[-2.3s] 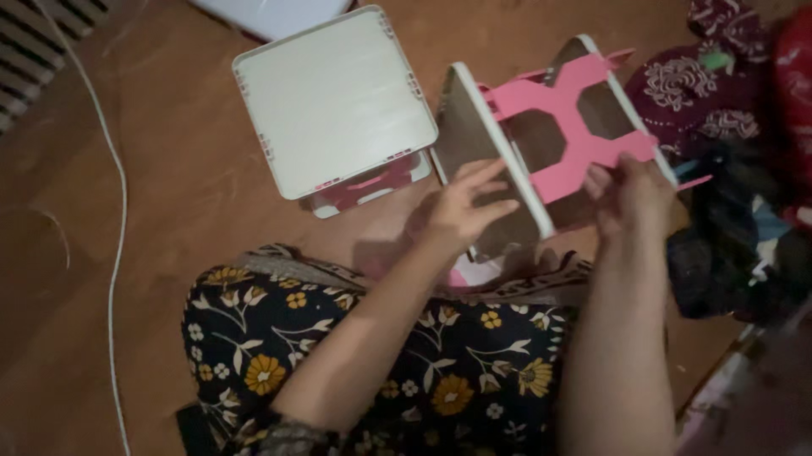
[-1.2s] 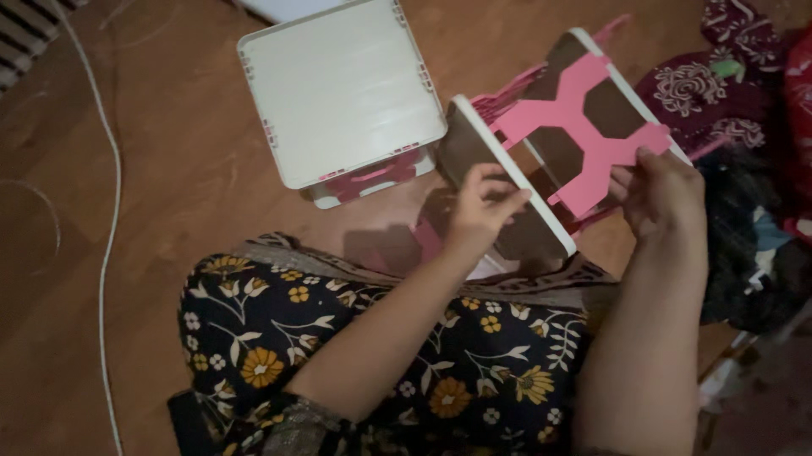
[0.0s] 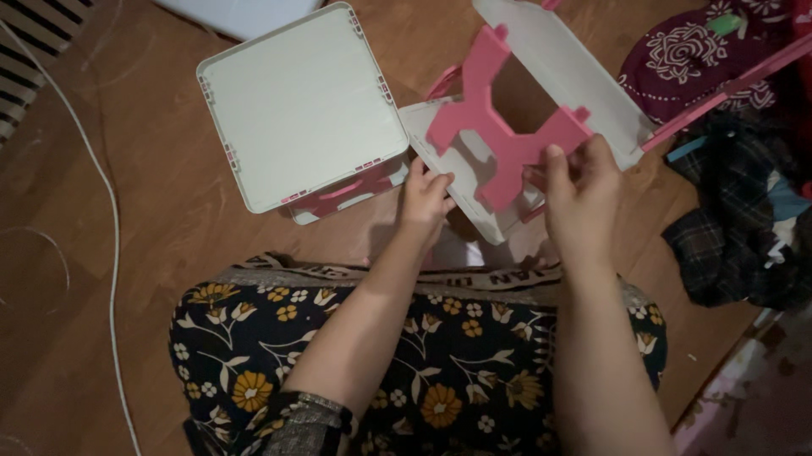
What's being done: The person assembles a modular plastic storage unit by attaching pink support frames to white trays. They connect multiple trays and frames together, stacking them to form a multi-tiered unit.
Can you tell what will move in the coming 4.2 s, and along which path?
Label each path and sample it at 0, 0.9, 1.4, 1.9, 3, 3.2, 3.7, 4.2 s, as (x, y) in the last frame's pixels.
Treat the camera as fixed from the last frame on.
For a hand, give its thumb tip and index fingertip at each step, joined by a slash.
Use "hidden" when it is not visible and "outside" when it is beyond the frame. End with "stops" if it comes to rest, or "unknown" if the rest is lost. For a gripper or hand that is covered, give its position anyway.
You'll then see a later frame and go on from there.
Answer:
pink X-shaped support frame: (500, 129) (493, 129) (493, 130) (490, 130) (490, 131) (483, 136) (493, 133) (486, 138)
right hand: (554, 148)/(554, 144) (545, 147)/(547, 130) (549, 145)/(547, 131) (546, 148)/(545, 133) (485, 190)/(480, 183) (481, 193)/(480, 193) (488, 185)/(488, 187) (482, 189)/(478, 184)

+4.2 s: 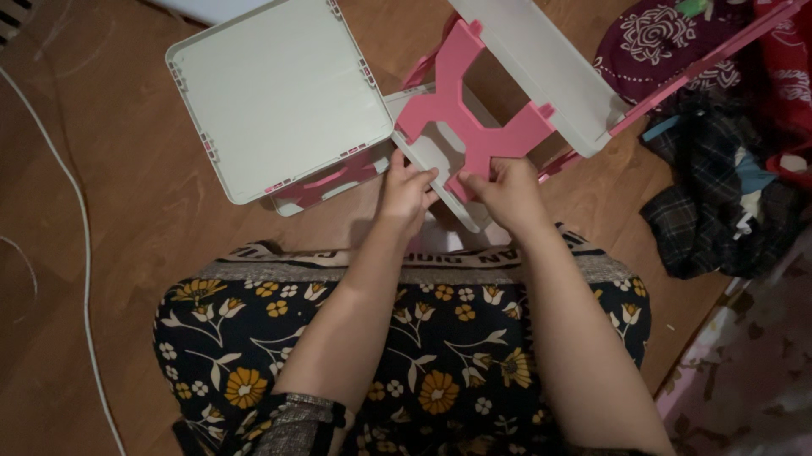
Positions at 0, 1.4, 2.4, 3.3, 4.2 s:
flat-topped white tray rack with pink supports: (501, 108) (491, 107) (514, 107) (476, 135) (476, 135)
pink X-shaped support frame: (466, 122) (462, 127) (412, 131) (273, 111) (269, 133)
pink X-shaped support frame: (693, 73) (674, 80) (666, 65) (601, 155) (601, 155)
left hand: (433, 170)/(413, 139) (401, 141)/(415, 146) (428, 169)/(440, 177) (229, 169)/(238, 177) (254, 157)/(253, 143)
right hand: (463, 174)/(459, 169) (459, 183)/(458, 181) (427, 177)/(429, 174) (323, 148)/(320, 132) (336, 140)/(331, 119)

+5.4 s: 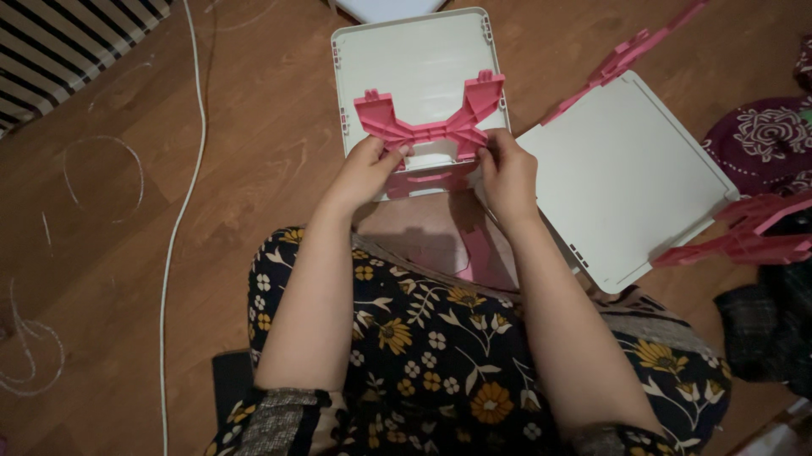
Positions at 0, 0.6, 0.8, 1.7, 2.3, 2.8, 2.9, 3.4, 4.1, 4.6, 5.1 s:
white tray rack with raised rim and pink supports: (421, 98) (421, 98) (421, 98) (421, 98) (421, 98) (421, 98) (421, 98) (421, 98) (411, 95) (440, 110) (440, 100)
pink X-shaped support frame: (428, 130) (432, 133) (430, 129) (426, 134) (428, 137) (428, 136) (425, 140) (438, 137) (452, 122) (530, 117) (538, 89)
left hand: (406, 149)/(407, 151) (409, 152)/(406, 158) (407, 151)/(398, 161) (403, 153)/(391, 168) (405, 154)/(400, 165) (406, 152)/(408, 154) (405, 153)/(413, 150) (405, 154)/(423, 146) (420, 145)/(422, 144) (441, 151)/(430, 109) (370, 128)/(350, 128)
right hand: (483, 148)/(483, 138) (485, 147)/(484, 138) (484, 147)/(485, 138) (483, 146)/(483, 129) (486, 146)/(487, 137) (463, 83)/(479, 126) (455, 30)/(455, 91) (433, 57)/(433, 98) (463, 176)/(466, 193) (566, 191)/(576, 173) (491, 201)/(503, 163)

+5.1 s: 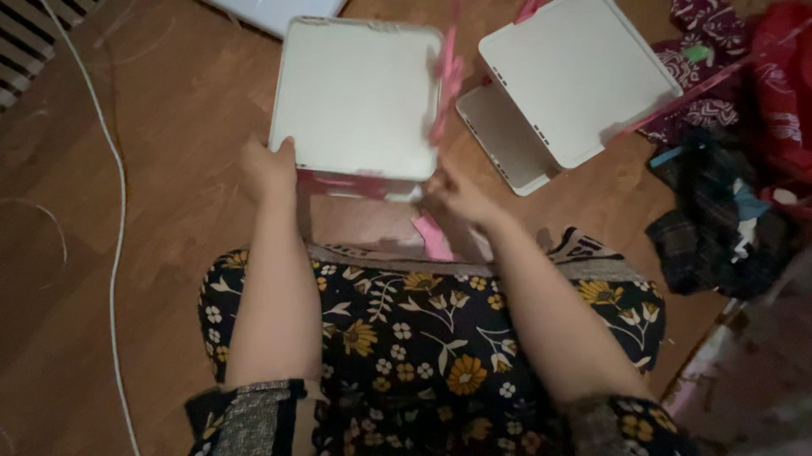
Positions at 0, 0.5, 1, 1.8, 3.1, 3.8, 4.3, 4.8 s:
white tray rack with raised rim and pink supports: (359, 104) (381, 114) (384, 109) (337, 86) (338, 96) stops
pink X-shaped support frame: (448, 76) (469, 56) (469, 40) outside (432, 27) stops
pink X-shaped support frame: (431, 243) hidden hidden (465, 196) (410, 114) (398, 145) (441, 118) (414, 120)
left hand: (293, 145)/(273, 149) (333, 168)/(327, 183) (325, 137)/(323, 143) (339, 140)/(321, 133) (364, 148)/(364, 130) (365, 152)/(375, 133) (394, 161)/(405, 138) (379, 156)/(393, 130)
right hand: (430, 192)/(434, 153) (416, 240)/(429, 218) (414, 237)/(421, 223) (502, 139)/(496, 142) (460, 128)/(456, 99) (398, 170)/(402, 119) (439, 120)/(433, 120) (424, 113)/(412, 118)

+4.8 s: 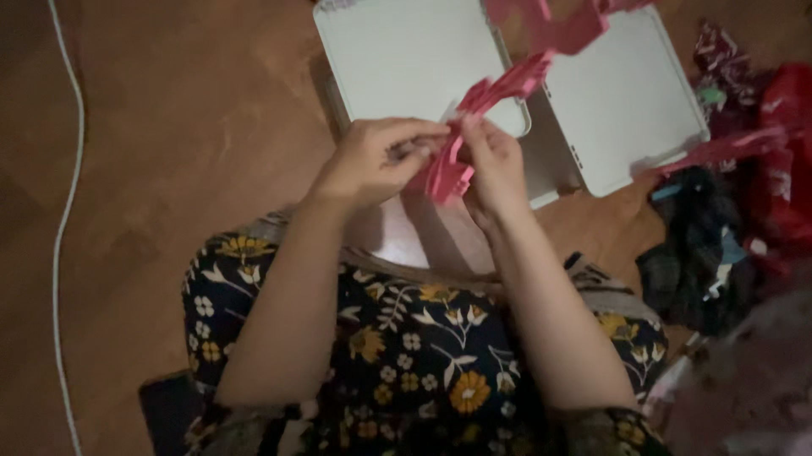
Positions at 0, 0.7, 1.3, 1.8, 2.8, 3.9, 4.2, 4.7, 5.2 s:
white tray rack with raised rim and pink supports: (416, 73) (416, 73) (416, 73) (416, 73) (416, 73) (372, 68) (391, 134) (400, 85) (400, 85)
flat-topped white tray rack with pink supports: (615, 104) (615, 104) (615, 104) (615, 104) (615, 104) (615, 104) (615, 104) (615, 104) (621, 124)
pink X-shaped support frame: (546, 23) (546, 23) (546, 23) (546, 23) (546, 23) outside (325, 24) outside outside
pink X-shaped support frame: (467, 124) (454, 127) (456, 131) (463, 133) (471, 129) (467, 83) (499, 65) outside outside
pink X-shaped support frame: (723, 149) (723, 149) (723, 149) (723, 149) (723, 149) (723, 149) (723, 149) (727, 166) (716, 175)
left hand: (422, 157)/(446, 132) (405, 141)/(402, 129) (407, 148)/(399, 147) (411, 152)/(409, 150) (417, 161)/(408, 151) (405, 146)/(404, 129) (449, 191)/(433, 174) (476, 156)/(481, 109) (556, 203)/(574, 177)
right hand: (478, 118)/(458, 120) (493, 135)/(497, 111) (493, 128)/(487, 119) (497, 130)/(493, 119) (498, 26)/(488, 81) (448, 140)/(447, 122) (596, 152)/(633, 162) (642, 160)/(650, 162) (617, 156)/(622, 161)

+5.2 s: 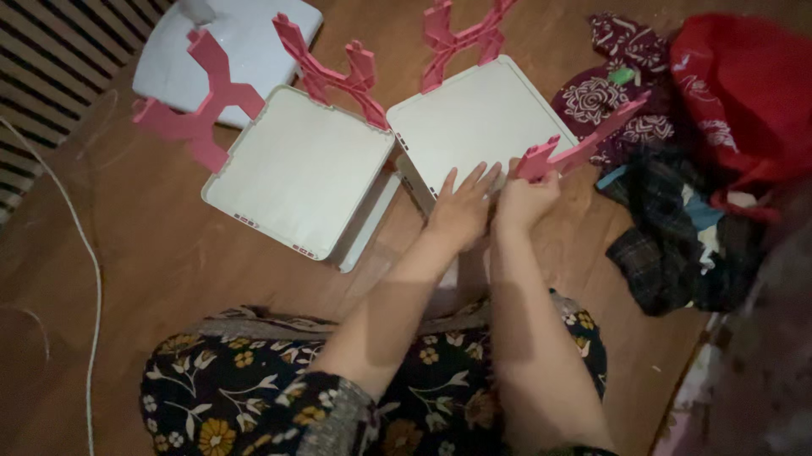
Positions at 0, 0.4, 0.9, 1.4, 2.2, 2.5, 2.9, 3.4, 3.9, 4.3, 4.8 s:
flat-topped white tray rack with pink supports: (480, 139) (480, 137) (462, 142) (493, 146) (505, 159) (488, 163) (497, 173) (507, 181) (525, 201) (504, 207) (504, 207)
pink X-shaped support frame: (577, 152) (576, 153) (515, 176) (449, 161) (445, 157) (427, 179) (444, 205) (434, 198) (508, 190) (376, 194) (263, 268)
left hand: (482, 222)/(493, 192) (486, 209)/(496, 191) (468, 217)/(459, 176) (487, 227)/(442, 193) (482, 237)/(463, 195) (467, 254)/(456, 204) (445, 212)/(423, 186) (448, 207)/(437, 173) (461, 215)/(439, 170) (322, 202)/(355, 179) (268, 220)/(278, 221)
right hand: (519, 159)/(528, 161) (531, 159)/(531, 166) (522, 190)/(569, 152) (457, 171)/(467, 174) (457, 155)/(456, 181) (436, 221)/(439, 222) (483, 250)/(465, 230) (418, 196)/(433, 150) (490, 135)/(476, 151) (434, 179)/(457, 170) (353, 250)/(325, 229)

